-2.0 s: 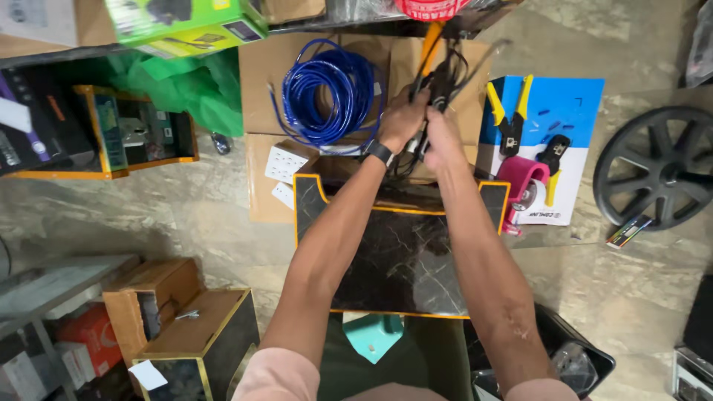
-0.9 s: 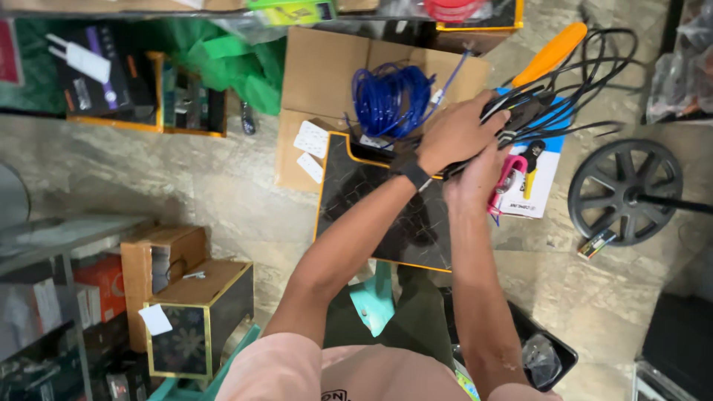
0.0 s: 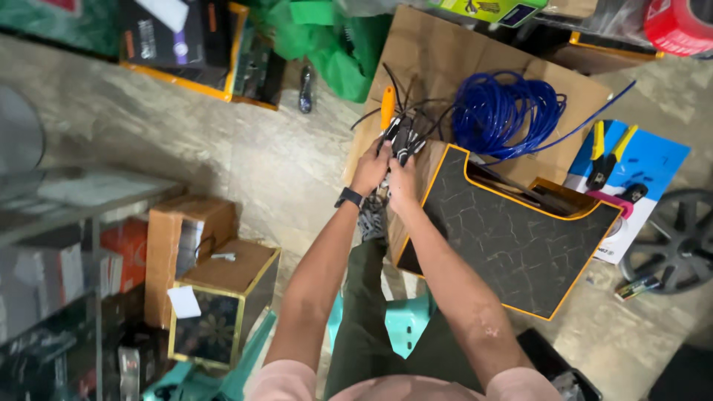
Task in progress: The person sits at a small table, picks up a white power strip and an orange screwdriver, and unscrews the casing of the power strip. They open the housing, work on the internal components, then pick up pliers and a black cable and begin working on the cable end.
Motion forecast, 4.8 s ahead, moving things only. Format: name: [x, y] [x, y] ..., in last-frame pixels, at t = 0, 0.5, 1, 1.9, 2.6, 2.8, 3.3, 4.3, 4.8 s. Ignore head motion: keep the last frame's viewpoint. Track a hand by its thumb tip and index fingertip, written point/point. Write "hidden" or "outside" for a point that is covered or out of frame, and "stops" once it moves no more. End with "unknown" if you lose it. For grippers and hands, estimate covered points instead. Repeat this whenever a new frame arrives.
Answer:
black cable bundle: [403, 134] [424, 127] [418, 121] stops
orange screwdriver: [387, 111] [412, 119] [404, 113] [371, 105] [394, 102] stops
blue cable coil: [505, 115] [505, 115] [505, 115] [522, 115] [531, 116] [543, 119] [591, 128] outside [698, 131]
left hand: [391, 134]/[387, 126] [425, 138]/[409, 112] [416, 137]/[384, 125] [414, 118]/[384, 109] [414, 119]/[394, 103] [412, 116]/[395, 107] [554, 147]/[545, 120] [662, 165]/[694, 155] [623, 87]/[624, 92]
right hand: [387, 143]/[392, 128] [400, 123]/[444, 114] [495, 121]/[520, 115] [529, 113]/[564, 122] [539, 122]/[547, 116] [550, 127]/[559, 121] [593, 151]/[593, 144] [691, 119]/[689, 121] [671, 157]/[662, 142]

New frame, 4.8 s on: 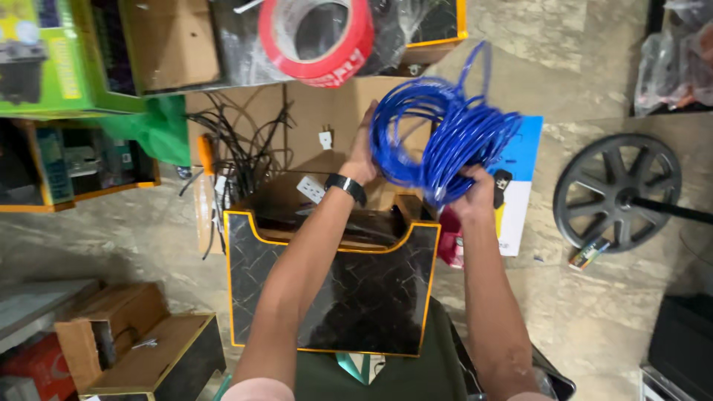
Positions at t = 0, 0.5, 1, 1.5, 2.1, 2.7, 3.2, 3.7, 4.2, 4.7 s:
blue cable coil: [442, 136] [521, 141] [490, 70] [413, 56] stops
black marble-pattern box with orange trim: [331, 284] [331, 284] [331, 284] [331, 284] [331, 284] [331, 284] [325, 292] [347, 272] [363, 251] [357, 258]
white power strip: [313, 189] [313, 189] [313, 189] [313, 189] [325, 200] [322, 188] [241, 177] [232, 165] [311, 199] [307, 231]
small white plug: [325, 139] [325, 139] [328, 141] [331, 144] hidden hidden [218, 196] [254, 208] [292, 220] hidden
small white plug: [378, 134] [378, 134] [378, 134] [377, 139] [405, 159] [449, 193] [448, 195] [483, 165] [415, 186] [374, 206]
left hand: [374, 98]/[397, 96] [478, 96]/[485, 98] [350, 111]/[346, 98] [344, 144]/[335, 115] [320, 181]/[327, 169] [323, 205]/[320, 181] [237, 194]/[235, 179] [228, 168]/[243, 173] [311, 224]/[301, 202] [307, 248]/[294, 204]
right hand: [464, 157]/[455, 140] [524, 166]/[525, 148] [486, 77]/[484, 65] [379, 148]/[362, 122] [389, 158]/[395, 143] [434, 203]/[445, 184] [423, 210]/[431, 189] [455, 175]/[464, 157] [397, 204]/[405, 186] [343, 234]/[347, 207]

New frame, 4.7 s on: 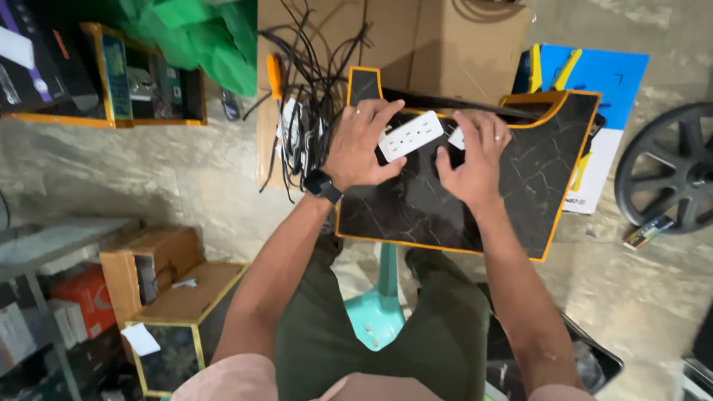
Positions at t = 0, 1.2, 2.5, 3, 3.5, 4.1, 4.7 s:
orange screwdriver: [275, 84] [275, 84] [275, 84] [269, 79] [327, 29] [478, 173] [560, 142]
white power strip: [410, 135] [403, 179] [398, 155] [401, 148] [412, 150] [427, 180] [427, 172]
small white plug: [457, 138] [344, 166] hidden hidden hidden hidden hidden
left hand: [401, 160]/[400, 101] [328, 129]/[349, 113] [277, 97]/[271, 90] [281, 110]/[278, 104] [332, 121]/[340, 113] [421, 169]/[429, 159] [423, 193]/[429, 172]
right hand: [439, 150]/[455, 113] [343, 170]/[343, 150] [361, 169]/[389, 156] [378, 165]/[376, 146] [413, 158]/[422, 142] [430, 168]/[435, 150] [491, 167]/[516, 145]

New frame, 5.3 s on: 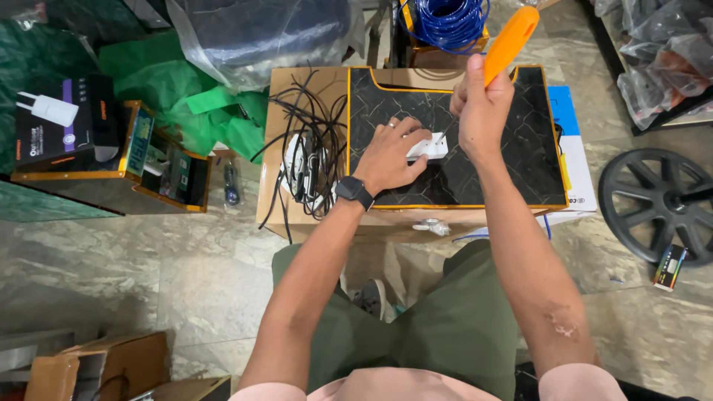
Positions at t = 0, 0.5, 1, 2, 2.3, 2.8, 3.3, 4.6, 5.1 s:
orange screwdriver: [501, 58] [476, 68] [476, 47] [475, 46] [471, 60] [476, 61] [482, 65] [491, 66] [496, 72]
left hand: [423, 160]/[428, 139] [435, 141]/[441, 114] [441, 131]/[447, 130] [442, 127]/[445, 125] [445, 130]/[442, 127] [450, 133]/[439, 129] [451, 135]/[461, 121] [449, 132]/[458, 117] [454, 135]/[444, 130]
right hand: [480, 60]/[473, 76] [452, 65]/[461, 56] [453, 45]/[472, 13] [459, 59]/[491, 36] [463, 52]/[476, 32] [475, 42]/[504, 27] [491, 37]/[492, 19] [517, 33]/outside [448, 119]/[456, 118]

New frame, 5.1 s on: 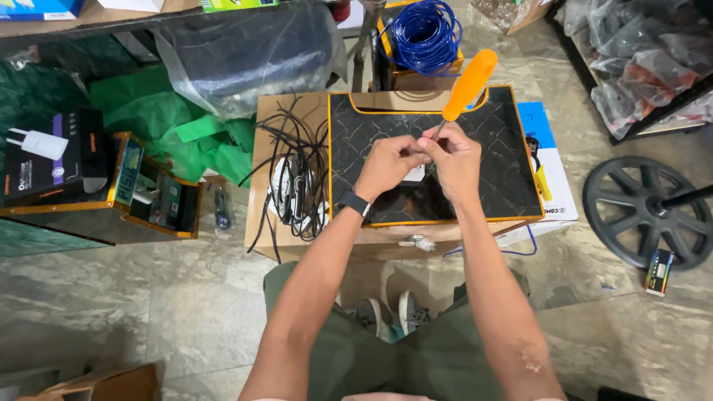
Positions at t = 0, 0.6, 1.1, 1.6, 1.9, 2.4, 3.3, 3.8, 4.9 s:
orange screwdriver: [462, 97] [452, 86] [442, 87] [447, 87] [456, 83] [426, 84] [481, 95] [458, 88] [493, 97]
left hand: [428, 157]/[418, 152] [420, 154]/[420, 146] [425, 160]/[415, 152] [423, 160]/[413, 152] [422, 162]/[418, 153] [425, 162]/[417, 153] [412, 168]/[424, 163] [412, 171]/[427, 161] [367, 177]/[374, 153]
right hand: [421, 142]/[428, 141] [429, 136]/[429, 126] [422, 137]/[420, 130] [421, 142]/[418, 136] [426, 139]/[416, 140] [414, 144]/[425, 135] [452, 139]/[449, 134] [442, 140]/[438, 140] [454, 133]/[452, 127]

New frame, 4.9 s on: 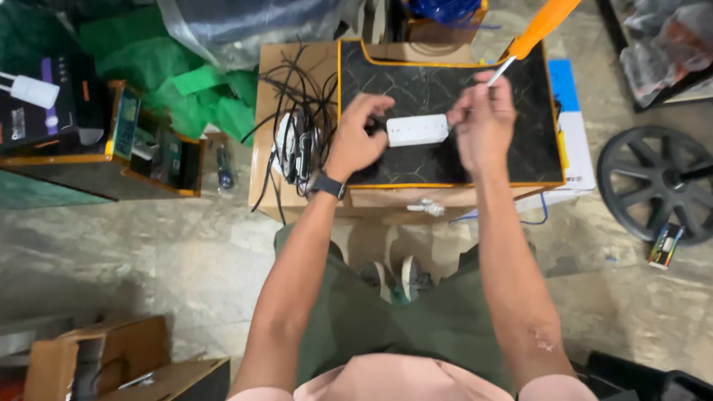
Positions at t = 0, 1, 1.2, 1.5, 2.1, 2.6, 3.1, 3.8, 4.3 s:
orange screwdriver: [529, 40] [445, 42] [433, 49] [433, 48] [430, 31] [423, 71] [436, 66] [415, 67] [428, 56]
left hand: [380, 131]/[390, 103] [402, 145]/[404, 125] [402, 144]/[403, 124] [408, 129]/[408, 122] [416, 137]/[408, 122] [417, 138]/[415, 114] [414, 141]/[414, 102] [412, 142]/[406, 98] [413, 142]/[411, 98]
right hand: [481, 83]/[478, 76] [416, 81]/[412, 97] [409, 90]/[405, 103] [408, 89]/[405, 101] outside [405, 35]/[428, 24] [422, 16]/[458, 18] [399, 32]/[415, 19] [419, 61]/[420, 31]

